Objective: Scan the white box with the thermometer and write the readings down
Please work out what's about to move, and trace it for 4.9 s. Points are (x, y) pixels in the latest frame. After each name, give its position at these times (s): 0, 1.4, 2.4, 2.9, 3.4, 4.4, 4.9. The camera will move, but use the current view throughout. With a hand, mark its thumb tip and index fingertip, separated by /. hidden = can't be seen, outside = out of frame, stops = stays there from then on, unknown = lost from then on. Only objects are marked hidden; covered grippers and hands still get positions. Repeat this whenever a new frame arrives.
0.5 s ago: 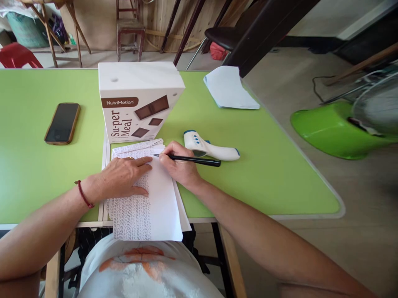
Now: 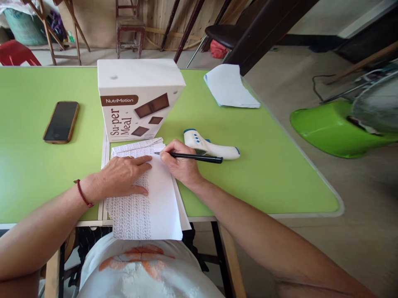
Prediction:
white Super Meal box: (137, 100) (137, 100) (132, 86) (144, 135) (143, 139) (146, 143) (148, 143)
white and blue infrared thermometer: (208, 147) (208, 147) (208, 147) (204, 145) (194, 159) (161, 204) (160, 204)
black pen: (190, 156) (187, 168) (169, 169) (181, 183) stops
left hand: (143, 191)/(147, 170) (147, 164)/(143, 159) (124, 130)/(112, 108) (128, 164)/(137, 140) (128, 170)/(138, 146) (129, 177)/(141, 149) (127, 177)/(139, 149)
right hand: (163, 153)/(165, 156) (177, 150)/(163, 148) (157, 173)/(154, 157) (199, 152)/(186, 140) unknown

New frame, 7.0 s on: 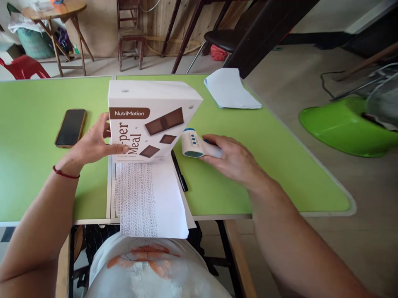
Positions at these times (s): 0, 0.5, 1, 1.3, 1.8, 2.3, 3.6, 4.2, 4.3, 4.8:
white Super Meal box: (149, 121) (147, 108) (152, 107) stops
black pen: (178, 170) (178, 170) (178, 170) (187, 167) (223, 144) (194, 158) stops
left hand: (131, 152)/(127, 123) (136, 139)/(126, 115) (148, 155)/(139, 149) (154, 193)/(153, 175) (151, 197)/(154, 173) (149, 195)/(154, 172) stops

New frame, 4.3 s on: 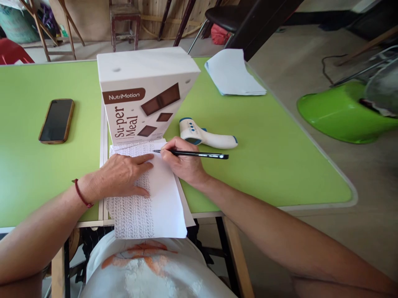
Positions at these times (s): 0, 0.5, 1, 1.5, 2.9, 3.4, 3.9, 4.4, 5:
white Super Meal box: (144, 94) (144, 94) (144, 94) (144, 94) (141, 93) (133, 114) (146, 154) (145, 157) (146, 158)
white and blue infrared thermometer: (205, 136) (205, 136) (205, 136) (205, 136) (205, 136) (205, 136) (204, 134) (292, 176) (183, 201)
black pen: (191, 153) (190, 154) (192, 153) (193, 153) (167, 166) stops
left hand: (144, 192)/(147, 169) (144, 192)/(147, 169) (144, 192)/(148, 169) (144, 192)/(148, 169) (128, 125)/(109, 93) (119, 135)/(123, 118) (124, 169)/(142, 133) (128, 168)/(141, 130) (131, 169)/(140, 139)
right hand: (164, 150)/(165, 155) (164, 151)/(166, 155) (164, 150)/(167, 154) (165, 150)/(168, 154) (160, 160)/(158, 146) unknown

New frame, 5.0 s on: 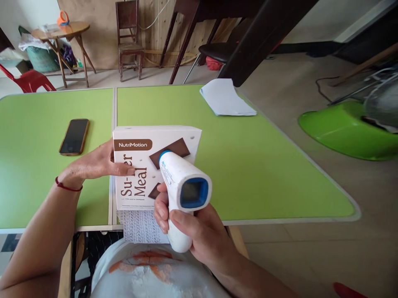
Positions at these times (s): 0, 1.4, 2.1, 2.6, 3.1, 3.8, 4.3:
white Super Meal box: (154, 166) (154, 167) (153, 166) (139, 114) (147, 120) stops
white and blue infrared thermometer: (182, 195) (182, 192) (183, 191) (196, 141) (193, 146) stops
black pen: (172, 175) (172, 175) (172, 175) (172, 175) (172, 175) (206, 172) (202, 164)
left hand: (142, 174)/(149, 151) (140, 174)/(147, 151) (140, 182)/(150, 159) (130, 146)/(119, 116) (132, 142)/(125, 119) (154, 206)/(152, 178) (155, 206)/(154, 177)
right hand: (170, 212)/(166, 218) (165, 213)/(164, 212) (166, 208)/(164, 203) (190, 154)/(193, 135) (187, 151)/(183, 148) (182, 158)/(179, 155) (171, 163)/(172, 161)

